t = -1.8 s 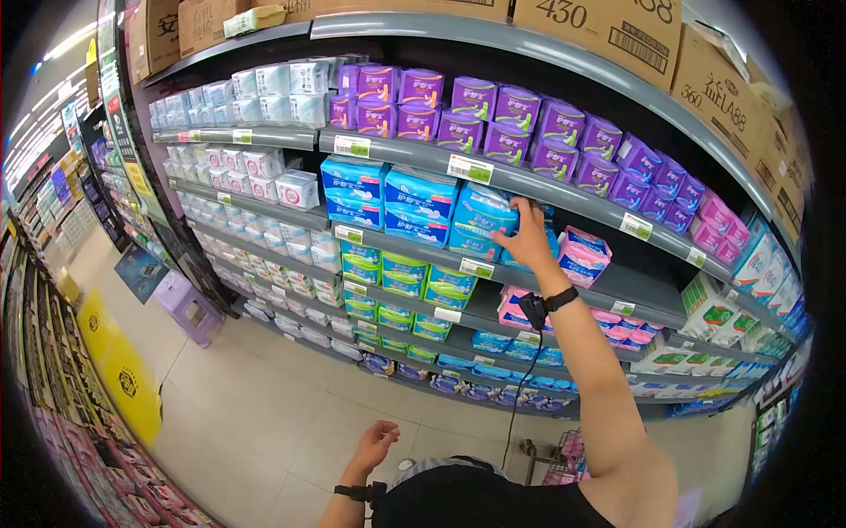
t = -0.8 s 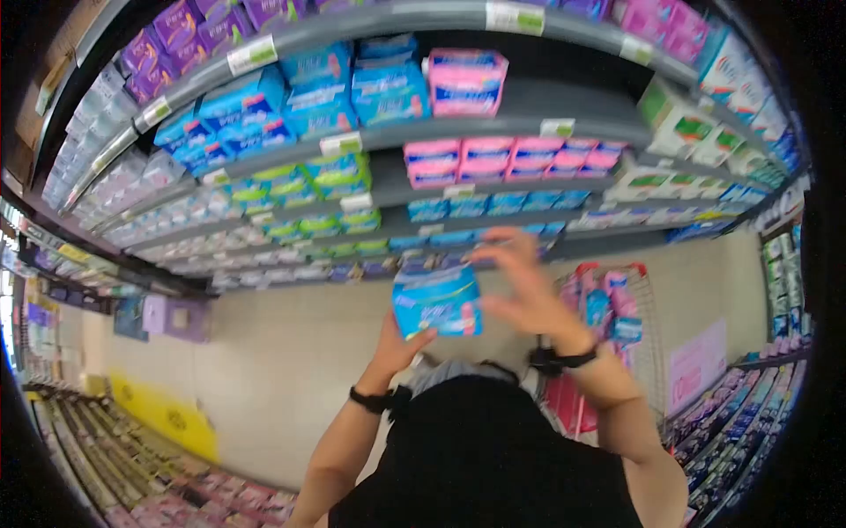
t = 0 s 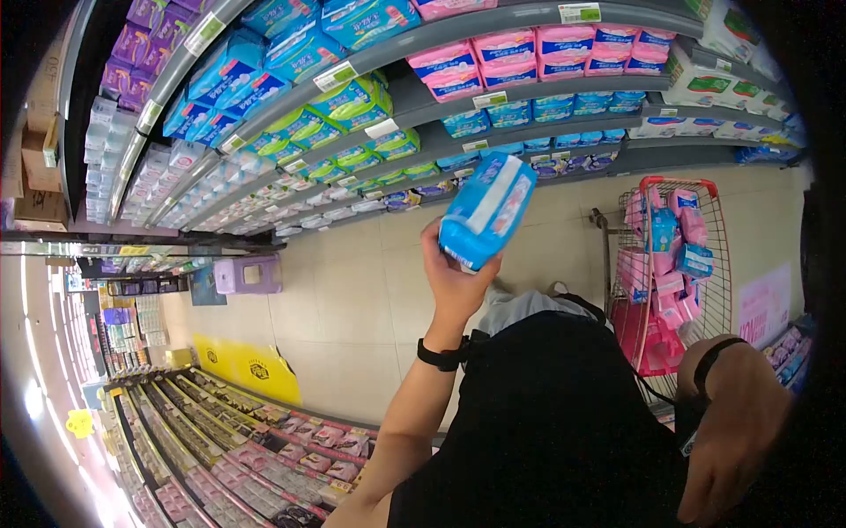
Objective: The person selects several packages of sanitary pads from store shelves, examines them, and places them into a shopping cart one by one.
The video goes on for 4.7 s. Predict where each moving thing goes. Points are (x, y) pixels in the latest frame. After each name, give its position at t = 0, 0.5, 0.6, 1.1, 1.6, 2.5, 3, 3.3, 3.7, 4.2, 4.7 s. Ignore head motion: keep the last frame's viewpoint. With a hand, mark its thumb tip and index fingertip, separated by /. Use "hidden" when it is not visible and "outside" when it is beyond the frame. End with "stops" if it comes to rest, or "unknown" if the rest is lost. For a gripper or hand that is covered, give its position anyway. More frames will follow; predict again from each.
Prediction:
light blue sanitary pad pack: (488, 210) (465, 224) (454, 234) (457, 237) (527, 230) (569, 273) (562, 292) (557, 286) (563, 257) (555, 258) (556, 258)
left hand: (502, 252)/(454, 217) (480, 254)/(420, 241) (480, 250)/(418, 250) (491, 249)/(427, 242) (564, 314)/(487, 224) (569, 369)/(517, 213) (570, 370)/(527, 249) (572, 363)/(528, 247) (561, 306)/(503, 191) (554, 284)/(513, 206) (555, 274)/(517, 209)

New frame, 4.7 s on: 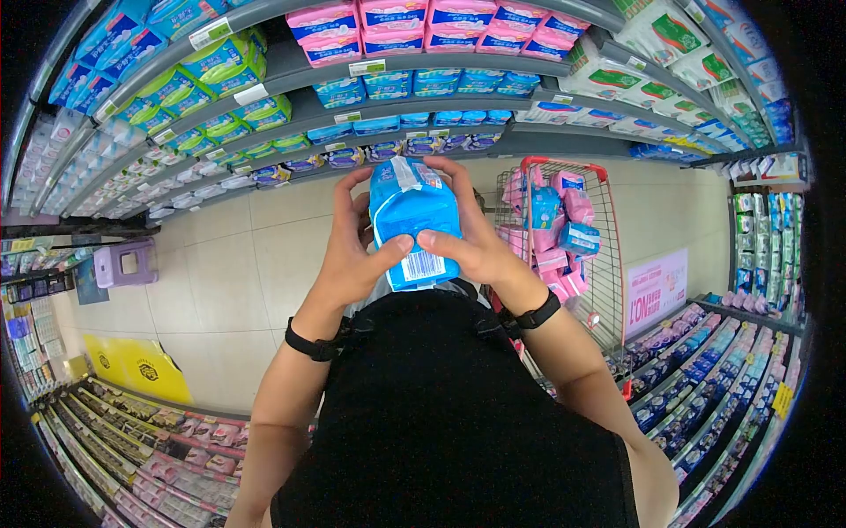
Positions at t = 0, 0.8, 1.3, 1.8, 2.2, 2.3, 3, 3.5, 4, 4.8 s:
light blue sanitary pad pack: (415, 223) (390, 234) (431, 205) (421, 250) (398, 224) (405, 217) (424, 234) (431, 247) (476, 242) (519, 267)
left hand: (412, 239)/(372, 169) (331, 248)/(374, 180) (386, 208)/(378, 180) (390, 213)/(391, 200) (391, 230)/(372, 186) (355, 224)/(359, 188) (407, 237)/(402, 218) (448, 263)/(419, 204) (485, 257)/(471, 224) (498, 286)/(497, 268)
right hand: (418, 238)/(431, 159) (450, 217)/(430, 175) (460, 206)/(455, 176) (459, 249)/(415, 195) (451, 194)/(428, 183) (471, 178)/(435, 172) (474, 225)/(430, 193) (444, 244)/(443, 207) (531, 229)/(500, 223) (543, 276)/(537, 276)

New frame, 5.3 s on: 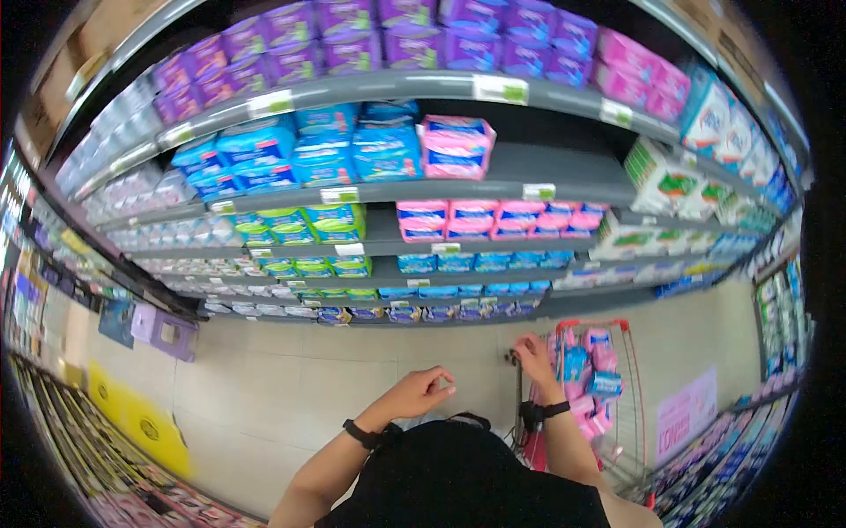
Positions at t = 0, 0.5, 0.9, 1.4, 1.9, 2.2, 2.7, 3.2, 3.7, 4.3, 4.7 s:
light blue sanitary pad pack: (326, 120) (326, 120) (326, 120) (329, 127) (345, 144) (338, 168) (391, 233) (304, 275) (308, 293) (416, 369) (484, 424)
left hand: (451, 392)/(451, 382) (334, 394)/(334, 388) (329, 401)/(330, 396) (330, 364)/(330, 357) (348, 305)/(348, 301) (346, 282)/(345, 278) (326, 271)/(334, 254) (264, 277)/(287, 221) (283, 285)/(297, 241) (388, 378)/(419, 320) (491, 443)/(520, 394)
right hand: (517, 344)/(516, 344) (342, 222)/(337, 190) (341, 137)/(347, 95) (333, 129)/(353, 98) (352, 147)/(354, 113) (353, 158)/(338, 136) (381, 200)/(364, 195) (307, 241)/(328, 242) (285, 262)/(325, 259) (402, 368)/(448, 343) (503, 434)/(536, 412)

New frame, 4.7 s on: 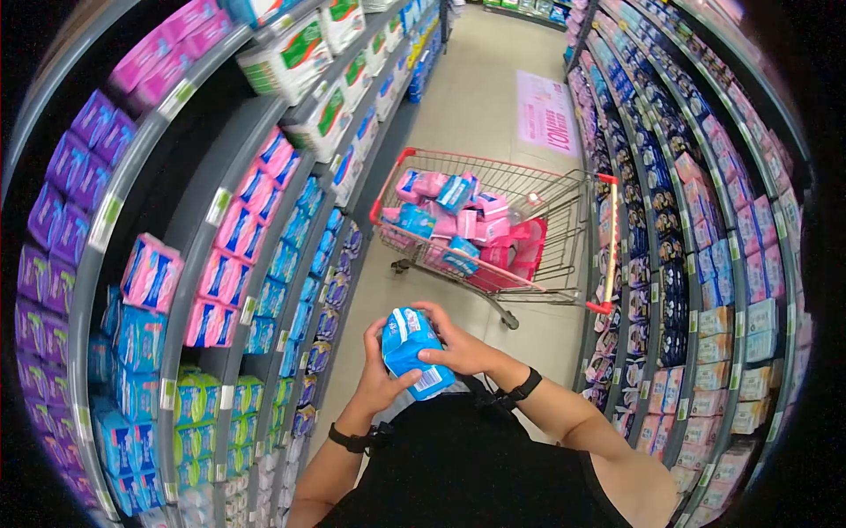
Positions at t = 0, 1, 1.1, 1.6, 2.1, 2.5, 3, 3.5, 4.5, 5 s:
light blue sanitary pad pack: (416, 352) (495, 241) (480, 237) (459, 228) (448, 222) (425, 202) (383, 321) stops
wire shopping cart with red trim: (486, 231) (486, 231) (486, 231) (486, 231) (486, 231) (486, 231) (489, 227) (491, 230) (486, 311) (487, 340)
left hand: (422, 372)/(386, 319) (472, 188)/(477, 181) (468, 192)/(472, 185) (451, 175)/(456, 177) (435, 158)/(441, 162) (416, 154)/(423, 165) (409, 192)/(409, 197) (400, 244)/(395, 234) (390, 353)/(386, 350) (394, 381)/(386, 372)
right hand: (417, 357)/(415, 306) (521, 209)/(523, 209) (507, 199)/(508, 199) (467, 172)/(483, 177) (473, 166)/(471, 170) (476, 174)/(477, 177) (468, 239)/(475, 241) (480, 271)/(487, 275) (490, 374)/(498, 379) (487, 406)/(492, 407)

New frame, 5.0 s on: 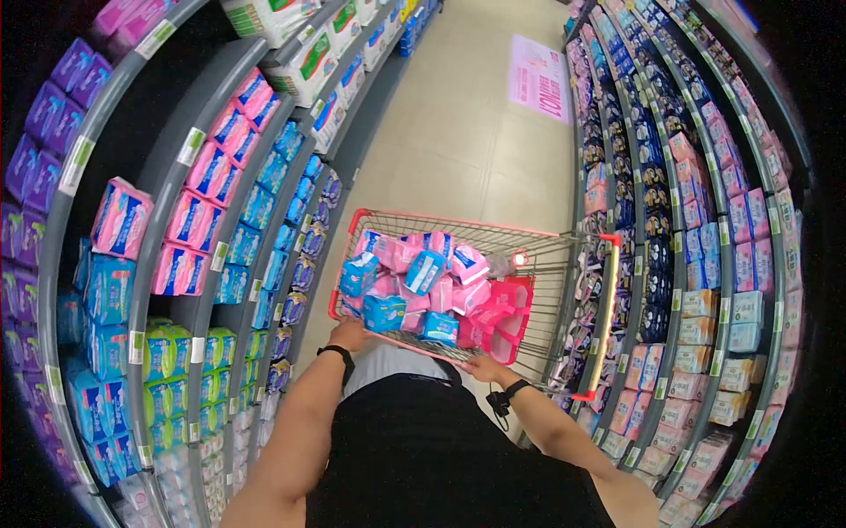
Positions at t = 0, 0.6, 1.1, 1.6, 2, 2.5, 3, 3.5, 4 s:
light blue sanitary pad pack: hidden hidden hidden hidden hidden hidden (79, 312) (93, 357) (276, 398)
wire shopping cart with red trim: (463, 297) (446, 318) (408, 312) (371, 375) stops
left hand: (365, 335)/(358, 325) (348, 357)/(351, 349) (281, 436)/(283, 438) (285, 442)/(288, 440) (315, 465)/(319, 464) (290, 450)/(294, 448) (314, 450)/(316, 448) (294, 441)/(298, 440) (282, 435)/(282, 432)
right hand: (460, 366)/(466, 368) (464, 377)/(471, 374) (420, 350)/(433, 333) (78, 345)/(65, 325) (73, 314)/(62, 296) (79, 306)/(69, 288) (84, 314)/(65, 299) (111, 357)/(83, 348) (278, 400)/(275, 372)

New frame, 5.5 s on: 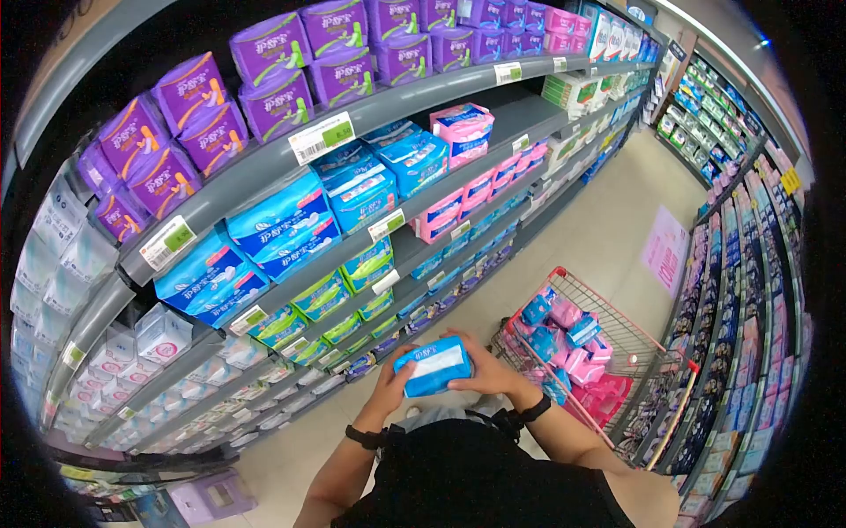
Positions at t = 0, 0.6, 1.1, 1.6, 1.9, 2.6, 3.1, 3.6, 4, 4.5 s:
light blue sanitary pad pack: (434, 367) (445, 362) (437, 385) (436, 356) (463, 357) (463, 380) (498, 373) (565, 359) (592, 360) (629, 362)
left hand: (413, 360)/(417, 349) (430, 380)/(427, 356) (445, 404)/(436, 358) (444, 386)/(422, 347) (451, 406)/(445, 359) (454, 378)/(435, 346) (489, 386)/(482, 352) (543, 380)/(546, 348) (557, 387)/(560, 379) (561, 393)/(563, 383)
right hand: (448, 384)/(447, 338) (457, 352)/(459, 325) (450, 363)/(440, 375) (457, 362)/(446, 346) (473, 348)/(468, 332) (462, 374)/(472, 335) (498, 363)/(499, 337) (581, 340)/(560, 341) (612, 362)/(598, 352) (619, 347)/(607, 341)

